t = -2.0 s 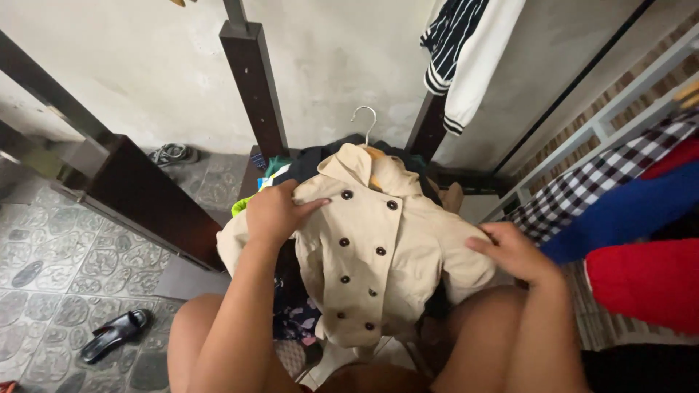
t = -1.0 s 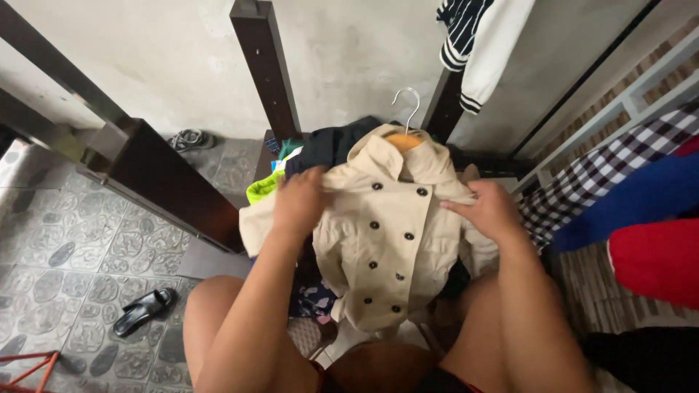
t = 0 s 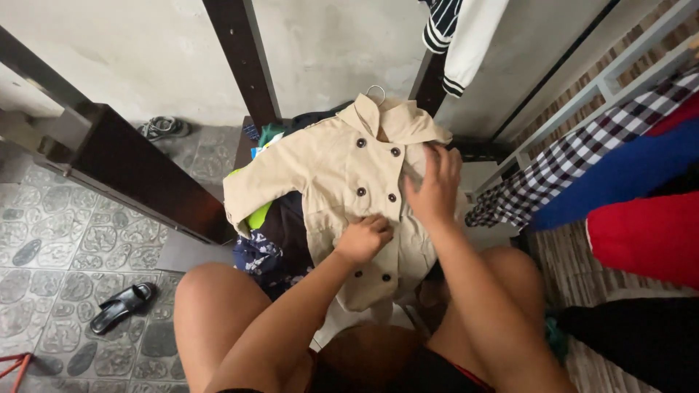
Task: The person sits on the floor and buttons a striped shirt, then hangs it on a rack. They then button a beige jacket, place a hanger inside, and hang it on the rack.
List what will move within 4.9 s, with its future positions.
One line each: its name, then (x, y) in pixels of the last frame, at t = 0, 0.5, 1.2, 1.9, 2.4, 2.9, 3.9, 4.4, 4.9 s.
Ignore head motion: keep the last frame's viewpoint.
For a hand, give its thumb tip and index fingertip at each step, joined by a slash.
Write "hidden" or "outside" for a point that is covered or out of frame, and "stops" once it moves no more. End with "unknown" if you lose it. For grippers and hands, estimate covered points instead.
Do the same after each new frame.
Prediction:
beige hooded jacket: (366, 196) (366, 194) (371, 193) (367, 193) (372, 204) (354, 202) (347, 205) (405, 188) (372, 186)
wooden hanger with metal hook: (378, 103) (378, 103) (378, 103) (378, 103) (342, 106) (309, 108) (270, 131) (318, 90) (372, 46)
left hand: (390, 236)/(389, 234) (393, 225)/(388, 231) (391, 231)/(379, 219) (393, 236)/(383, 213) (316, 172)/(294, 169) (273, 177)/(256, 178) (363, 145)/(319, 168) (374, 202)/(395, 168) (296, 150)/(290, 125)
right hand: (405, 178)/(423, 144) (398, 207)/(404, 207) (397, 227)/(403, 230) (400, 214)/(404, 210) (434, 169)/(444, 155) (438, 175)/(441, 176) (389, 173)/(389, 155) (464, 153)/(473, 136) (479, 148)/(487, 133)

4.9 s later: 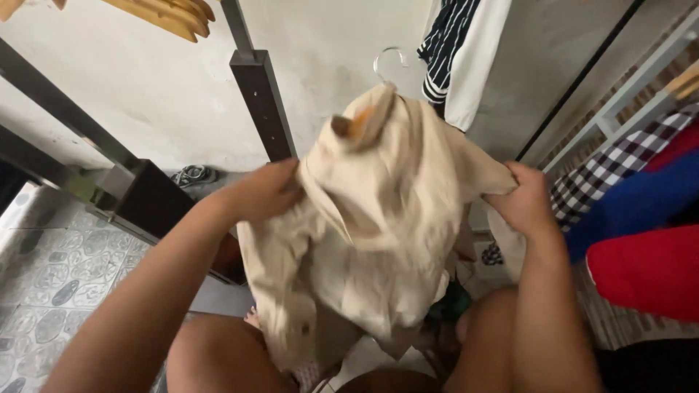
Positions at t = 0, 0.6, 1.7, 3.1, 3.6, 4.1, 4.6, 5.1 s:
beige hooded jacket: (377, 229) (361, 238) (362, 255) (359, 254) (360, 243) (359, 246) (358, 241) (370, 258)
wooden hanger with metal hook: (374, 104) hidden (368, 153) (370, 150) hidden hidden hidden hidden
left hand: (303, 196)/(300, 173) (274, 196)/(269, 192) (290, 236)/(278, 222) (318, 211)/(313, 212) (302, 212)/(287, 205) (253, 200)/(243, 212) (313, 228)/(304, 208) (334, 234)/(345, 215)
right hand: (484, 193)/(491, 178) (450, 187)/(451, 191) (439, 224)/(446, 213) (377, 233)/(376, 211) (414, 207)/(431, 193) (496, 246)/(500, 230) (409, 225)/(421, 196) (456, 158)/(447, 158)

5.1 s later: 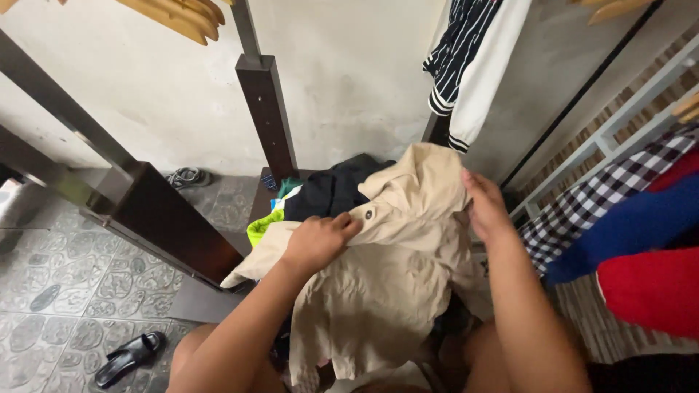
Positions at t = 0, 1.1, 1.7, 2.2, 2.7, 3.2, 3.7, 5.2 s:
beige hooded jacket: (377, 273) (379, 268) (380, 271) (371, 278) (370, 280) (363, 280) (369, 274) (450, 255)
wooden hanger with metal hook: hidden hidden hidden hidden (424, 180) (395, 189) (409, 189) (502, 182)
left hand: (340, 248)/(352, 228) (334, 244)/(346, 221) (349, 251)/(346, 226) (345, 221)/(330, 222) (354, 224)/(334, 223) (341, 217)/(325, 217) (338, 213)/(322, 213) (402, 232)/(396, 225)
right hand: (464, 172)/(454, 171) (487, 190)/(475, 167) (490, 173)/(488, 168) (418, 253)/(437, 256) (399, 211)/(391, 209) (407, 223)/(412, 191) (455, 199)/(452, 204) (411, 240)/(447, 217)

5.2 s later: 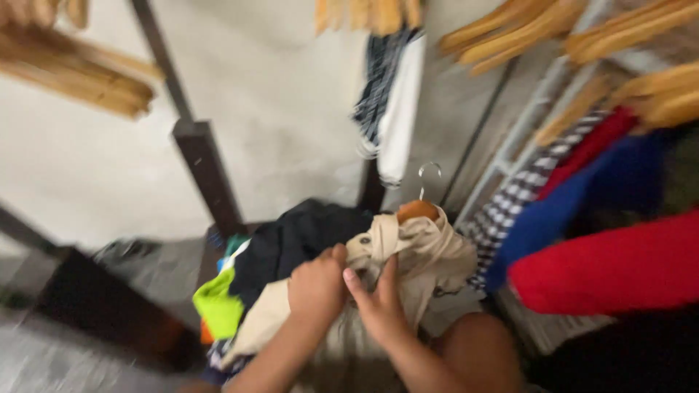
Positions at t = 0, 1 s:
beige hooded jacket: (388, 284) (642, 227)
wooden hanger with metal hook: (417, 211) outside
left hand: (342, 270)/(335, 263) outside
right hand: (349, 276)/(381, 248) outside

